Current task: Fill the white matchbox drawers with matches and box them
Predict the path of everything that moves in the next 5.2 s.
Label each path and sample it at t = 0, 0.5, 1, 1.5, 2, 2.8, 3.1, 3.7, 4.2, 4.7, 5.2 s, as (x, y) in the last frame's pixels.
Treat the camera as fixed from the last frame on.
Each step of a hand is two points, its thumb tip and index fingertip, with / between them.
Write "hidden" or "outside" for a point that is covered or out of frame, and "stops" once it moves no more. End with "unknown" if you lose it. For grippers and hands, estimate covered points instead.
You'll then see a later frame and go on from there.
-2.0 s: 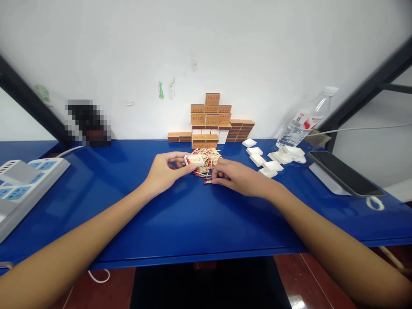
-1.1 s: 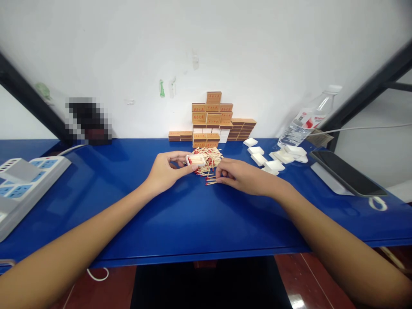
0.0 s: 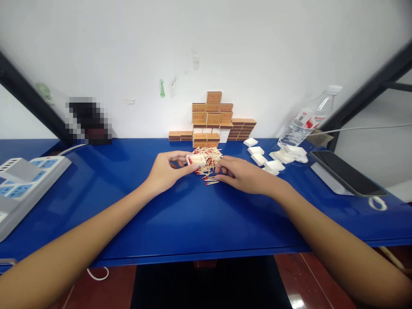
white matchbox drawer filled with matches: (196, 160) (197, 160) (197, 161) (199, 164) (206, 173) (206, 173) (205, 170) (206, 173) (207, 173) (205, 170) (196, 158)
small bunch of red-tipped matches: (212, 181) (211, 182) (212, 183) (217, 168) (207, 172) (206, 172) hidden hidden hidden hidden hidden
left hand: (199, 167)/(196, 156) (199, 167)/(196, 156) (200, 168)/(197, 157) (202, 171)/(199, 160) (208, 181)/(209, 168) (208, 181)/(207, 168) (207, 178)/(206, 166) (208, 181)/(207, 169) (208, 181)/(207, 168) (207, 178)/(206, 166) (199, 165)/(196, 154)
right hand: (217, 177)/(218, 177) (212, 183)/(218, 184) (215, 183)/(217, 184) (218, 170)/(223, 174) (210, 171)/(212, 174) (209, 171)/(211, 172) (215, 171)/(219, 170) (214, 172)/(217, 174) (213, 172)/(215, 175) (212, 168)/(212, 169) (214, 177)/(210, 178)

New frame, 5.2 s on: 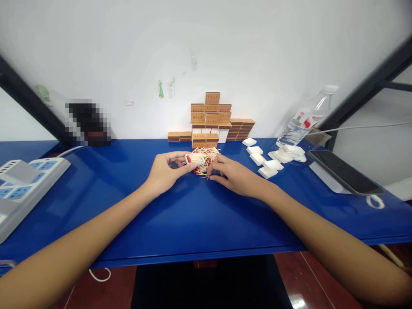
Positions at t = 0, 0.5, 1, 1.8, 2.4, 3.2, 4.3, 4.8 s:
white matchbox drawer filled with matches: (195, 159) (196, 159) (198, 162) (194, 157) (194, 159) (203, 170) (194, 157) (194, 157)
left hand: (198, 165)/(195, 155) (198, 166)/(195, 155) (200, 170)/(198, 158) (197, 165)/(193, 153) (196, 165)/(193, 154) (205, 178)/(205, 165) (197, 163)/(194, 152) (197, 164)/(194, 153)
right hand: (213, 177)/(209, 178) (216, 174)/(214, 176) (216, 162)/(218, 165) (212, 165)/(209, 167) (215, 175)/(217, 179) (209, 172)/(213, 175) (217, 162)/(208, 159) (216, 166)/(214, 165)

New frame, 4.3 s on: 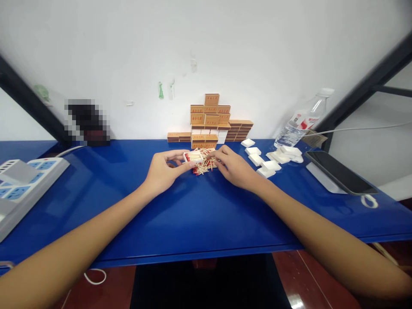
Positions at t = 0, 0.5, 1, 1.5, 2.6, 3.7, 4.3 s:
white matchbox drawer filled with matches: (194, 157) (193, 158) (194, 158) (194, 159) (202, 169) (201, 167) (196, 160)
left hand: (196, 164)/(193, 153) (197, 164)/(194, 153) (196, 165)/(193, 153) (197, 165)/(194, 154) (206, 177)/(203, 165) (204, 176)/(202, 163) (199, 166)/(196, 156)
right hand: (216, 162)/(208, 160) (216, 167)/(213, 165) (218, 165)/(216, 165) (215, 166)/(214, 165) (206, 172)/(209, 172) (210, 172)/(211, 175) (204, 181)/(212, 181)

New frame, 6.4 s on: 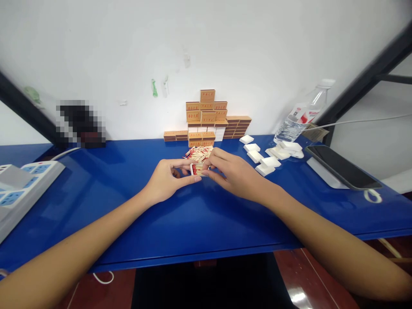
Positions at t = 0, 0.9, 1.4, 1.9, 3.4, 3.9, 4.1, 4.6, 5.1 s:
white matchbox drawer filled with matches: (198, 170) (195, 164) (192, 160) (200, 170) (196, 165) (193, 164) (195, 165) (191, 160) (192, 160)
brown matchbox sleeve: (244, 118) (244, 118) (244, 118) (244, 118) (244, 118) (244, 118) (244, 118) (246, 115) (209, 155)
white matchbox drawer: (255, 156) (255, 156) (255, 156) (255, 156) (245, 151) (245, 157) stops
left hand: (202, 178)/(200, 164) (195, 167)/(195, 157) (195, 166)/(193, 154) (203, 177)/(201, 171) (199, 171)/(196, 160) (196, 169)/(194, 160) (197, 170)/(195, 161) (192, 165)/(191, 153) (192, 166)/(192, 152)
right hand: (205, 172)/(206, 173) (210, 171)/(208, 172) (214, 168)/(216, 171) (208, 167)/(209, 170) (242, 155)/(252, 157) (243, 139)/(245, 141) (251, 113)/(251, 122) (248, 116)/(250, 126) (212, 147)/(221, 161)

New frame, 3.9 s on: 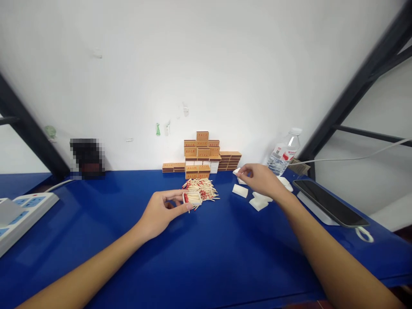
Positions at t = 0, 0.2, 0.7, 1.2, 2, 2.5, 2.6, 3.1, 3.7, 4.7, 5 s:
white matchbox drawer filled with matches: (192, 198) (193, 199) (189, 194) (190, 194) (192, 194) (190, 191) (189, 190) (193, 197) hidden hidden hidden
brown matchbox sleeve: (236, 154) (236, 154) (238, 153) (206, 189) (205, 188) (204, 187) (204, 186) (196, 196) (195, 194) (171, 162) (175, 163)
left hand: (194, 205)/(193, 193) (195, 205)/(193, 194) (191, 200)/(190, 187) (191, 201)/(191, 185) (193, 203)/(193, 186) (191, 198)/(190, 182) (191, 199)/(190, 183) (194, 204)/(191, 183) (189, 196)/(198, 190) (173, 165)/(169, 161) unknown
right hand: (238, 173)/(240, 175) (243, 150)/(244, 157) (240, 154)/(243, 163) (209, 183)/(218, 196) (207, 188)/(209, 192) (211, 183)/(209, 176) (209, 184)/(205, 174) (199, 206)/(197, 184) (199, 203)/(195, 195) (208, 194)/(205, 196) (213, 190)/(211, 194)

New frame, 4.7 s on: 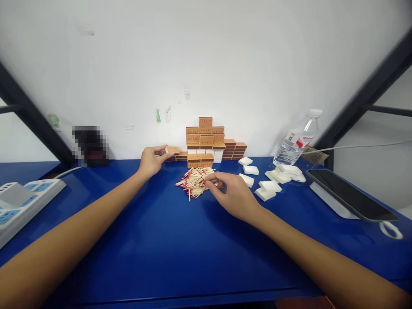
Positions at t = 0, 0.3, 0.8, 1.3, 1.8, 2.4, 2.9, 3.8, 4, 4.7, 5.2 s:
brown matchbox sleeve: (172, 150) (175, 151) (182, 152) stops
white matchbox drawer: (247, 180) (247, 180) (247, 180) (232, 187) (202, 215) (197, 212) (196, 210) (197, 210) stops
small bunch of red-tipped matches: hidden hidden hidden hidden hidden (203, 194) (205, 197) (208, 197) (208, 197) (209, 192) (201, 203)
right hand: (208, 182)/(205, 184) (214, 178)/(212, 183) (248, 170)/(253, 172) (238, 192)/(238, 195) (202, 197)/(202, 197) (202, 196)/(207, 196) (204, 199)/(206, 195) (206, 200)/(214, 199) (206, 200)/(215, 200) (214, 192)/(220, 196) (202, 201)/(207, 205)

